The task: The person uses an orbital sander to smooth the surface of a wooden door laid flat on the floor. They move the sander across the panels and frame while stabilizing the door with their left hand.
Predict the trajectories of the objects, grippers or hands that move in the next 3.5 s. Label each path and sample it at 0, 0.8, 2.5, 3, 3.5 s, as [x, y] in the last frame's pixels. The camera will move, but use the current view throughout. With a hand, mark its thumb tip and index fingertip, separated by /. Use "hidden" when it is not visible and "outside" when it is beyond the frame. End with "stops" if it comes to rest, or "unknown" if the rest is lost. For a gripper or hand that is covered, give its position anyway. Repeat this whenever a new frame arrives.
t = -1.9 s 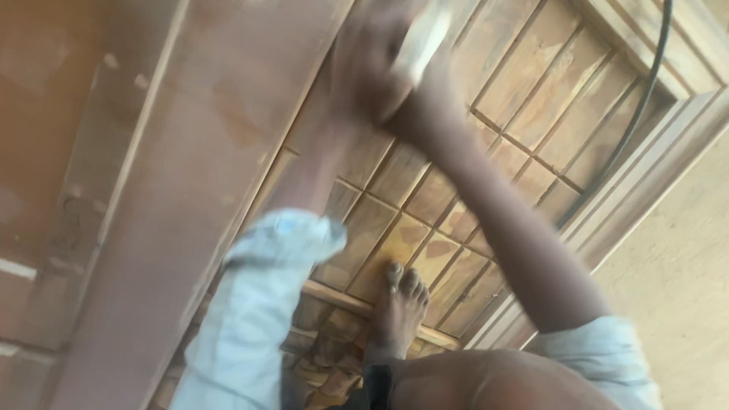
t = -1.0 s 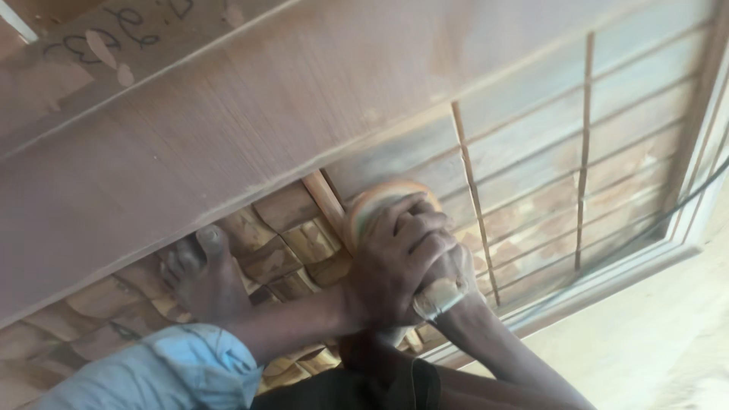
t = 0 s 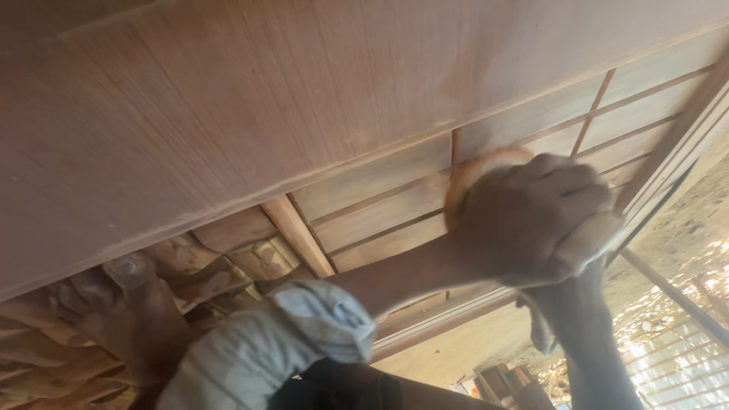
orbital sander with orange disc and air hose: [501, 205] [658, 138] [473, 201] [661, 134] [651, 141]
left hand: [584, 232]/[602, 214] [463, 52]/outside unknown
right hand: [498, 239]/[523, 190] [667, 121]/[718, 117] [463, 195]/[512, 187] [676, 115]/[727, 114] [663, 122]/[716, 115]

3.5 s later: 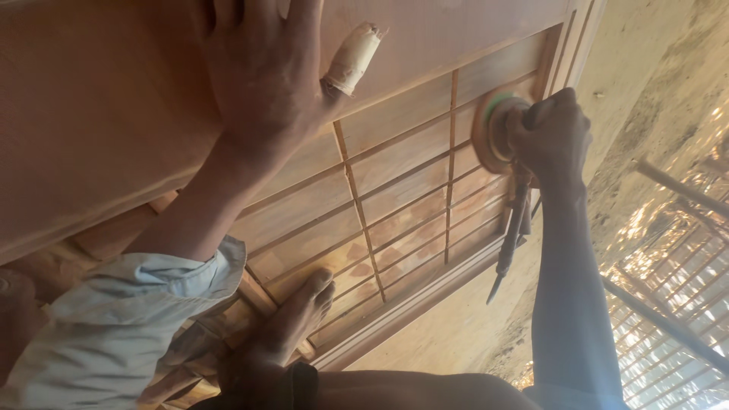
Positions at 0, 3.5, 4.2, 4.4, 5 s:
orbital sander with orange disc and air hose: [510, 132] [385, 182] [302, 219] [261, 238] [253, 241]
right hand: [513, 116]/[546, 108] [376, 178]/[409, 163] [292, 238]/[316, 202] [250, 276]/[256, 237] [239, 281]/[244, 247]

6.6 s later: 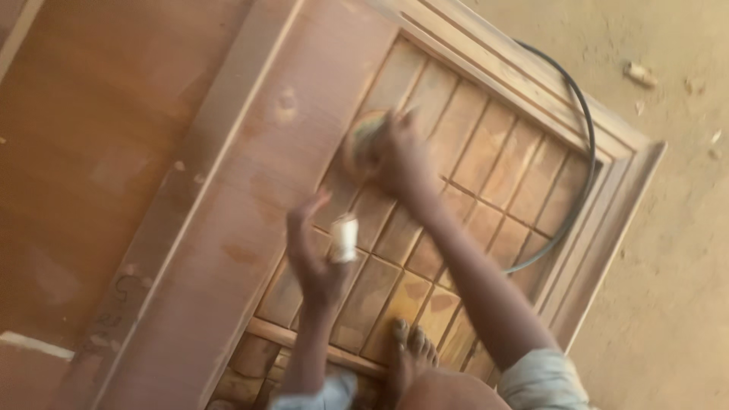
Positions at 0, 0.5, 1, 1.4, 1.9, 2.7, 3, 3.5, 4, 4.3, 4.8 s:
orbital sander with orange disc and air hose: [376, 145] [345, 278] [404, 98] [396, 109] [408, 87] [409, 88] [374, 175] [335, 311] [449, 160] [428, 148] [454, 121]
left hand: [347, 232]/[326, 204] [378, 293]/[374, 267] [442, 99]/[447, 84] [442, 109]/[445, 94] [445, 78]/[445, 63] [443, 57]/[439, 68] [383, 156]/[384, 141] [341, 312]/[344, 306] [320, 183]/[282, 150] [314, 180]/[278, 149] [316, 178]/[279, 148]
right hand: [364, 162]/[387, 130] [319, 318]/[319, 292] [390, 127]/[396, 109] [392, 129]/[399, 112] [401, 119]/[409, 85] [398, 109]/[416, 81] [359, 191]/[361, 179] [316, 344]/[313, 320] [431, 160]/[459, 136] [422, 153]/[445, 123] [444, 118]/[471, 89]

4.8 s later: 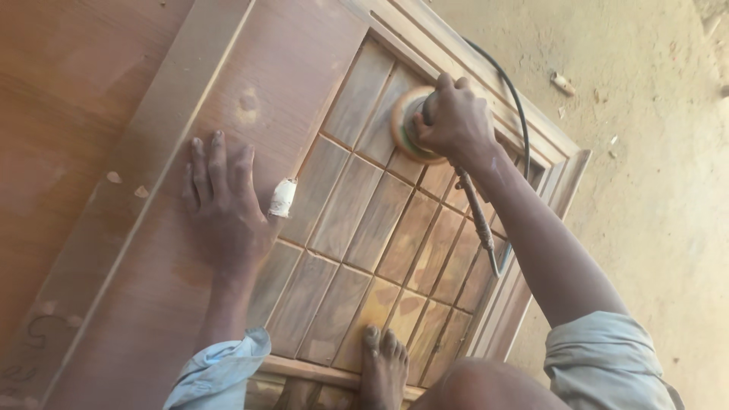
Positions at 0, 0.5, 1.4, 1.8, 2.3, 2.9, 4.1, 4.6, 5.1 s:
orbital sander with orange disc and air hose: [426, 123] [436, 120] [423, 115] [414, 102] [322, 253] [343, 251] [342, 254] [337, 256] [346, 256]
left hand: [290, 182]/[247, 148] [294, 182]/[249, 148] [293, 183]/[250, 145] [293, 182]/[248, 145] [278, 186]/[245, 153] [396, 164]/[402, 122] [402, 133]/[409, 92] [371, 182]/[383, 146] [364, 197]/[376, 165]
right hand: [417, 121]/[443, 93] [427, 120]/[451, 90] [417, 112]/[442, 82] [411, 103]/[433, 74] [313, 280]/[308, 247] [332, 274]/[335, 247] [327, 284]/[331, 246] [328, 291]/[328, 248] [326, 280]/[330, 253]

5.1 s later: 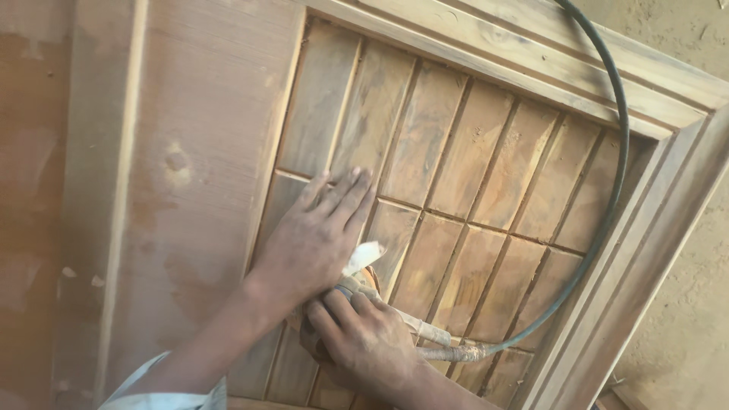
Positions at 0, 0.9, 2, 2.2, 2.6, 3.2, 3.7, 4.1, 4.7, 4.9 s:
orbital sander with orange disc and air hose: [339, 305] [335, 300] [357, 74] [352, 68] [350, 70] [359, 83] [378, 75] [357, 79] [353, 71] [346, 71]
left hand: [356, 226]/[370, 179] [398, 179]/[409, 113] [227, 250]/[194, 204] [221, 250]/[192, 204] [219, 250]/[187, 204] [215, 246]/[181, 202] [222, 241]/[187, 198] [217, 244]/[183, 204] stops
right hand: [316, 338]/[315, 308] [312, 333]/[313, 301] [347, 81]/[371, 24] [341, 73]/[355, 16] [346, 76]/[349, 24] [348, 86]/[361, 30] [365, 71]/[378, 17] [349, 75]/[358, 18] [345, 70]/[339, 8] [340, 70]/[333, 6]

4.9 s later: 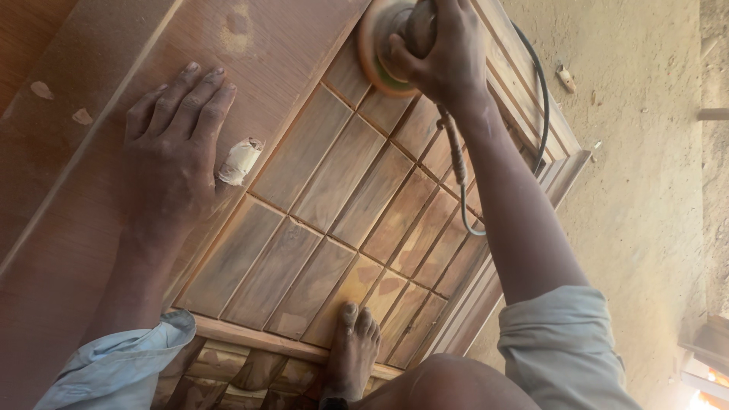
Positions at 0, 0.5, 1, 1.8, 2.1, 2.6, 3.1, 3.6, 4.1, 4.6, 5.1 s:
orbital sander with orange disc and air hose: [403, 40] [409, 41] [462, 108] [457, 91] [460, 93] [432, 69] [448, 81] [451, 81] [459, 90] [452, 80] [451, 80]
left hand: [254, 137]/[224, 93] [239, 135]/[223, 92] [245, 130]/[221, 87] [243, 129]/[221, 88] [243, 129]/[219, 88] [246, 126]/[222, 85] [235, 127]/[222, 85] [218, 117]/[225, 87] [221, 114]/[225, 84] [218, 116]/[223, 85] [225, 124]/[224, 90]
right hand: [396, 37]/outside [400, 42]/[430, 2] [457, 106]/[482, 83] [451, 91]/[472, 61] [455, 89]/[478, 58] [429, 61]/[457, 35] [445, 73]/[476, 49] [446, 71]/[479, 47] [452, 79]/[485, 56] [447, 70]/[482, 45] [447, 70]/[483, 49]

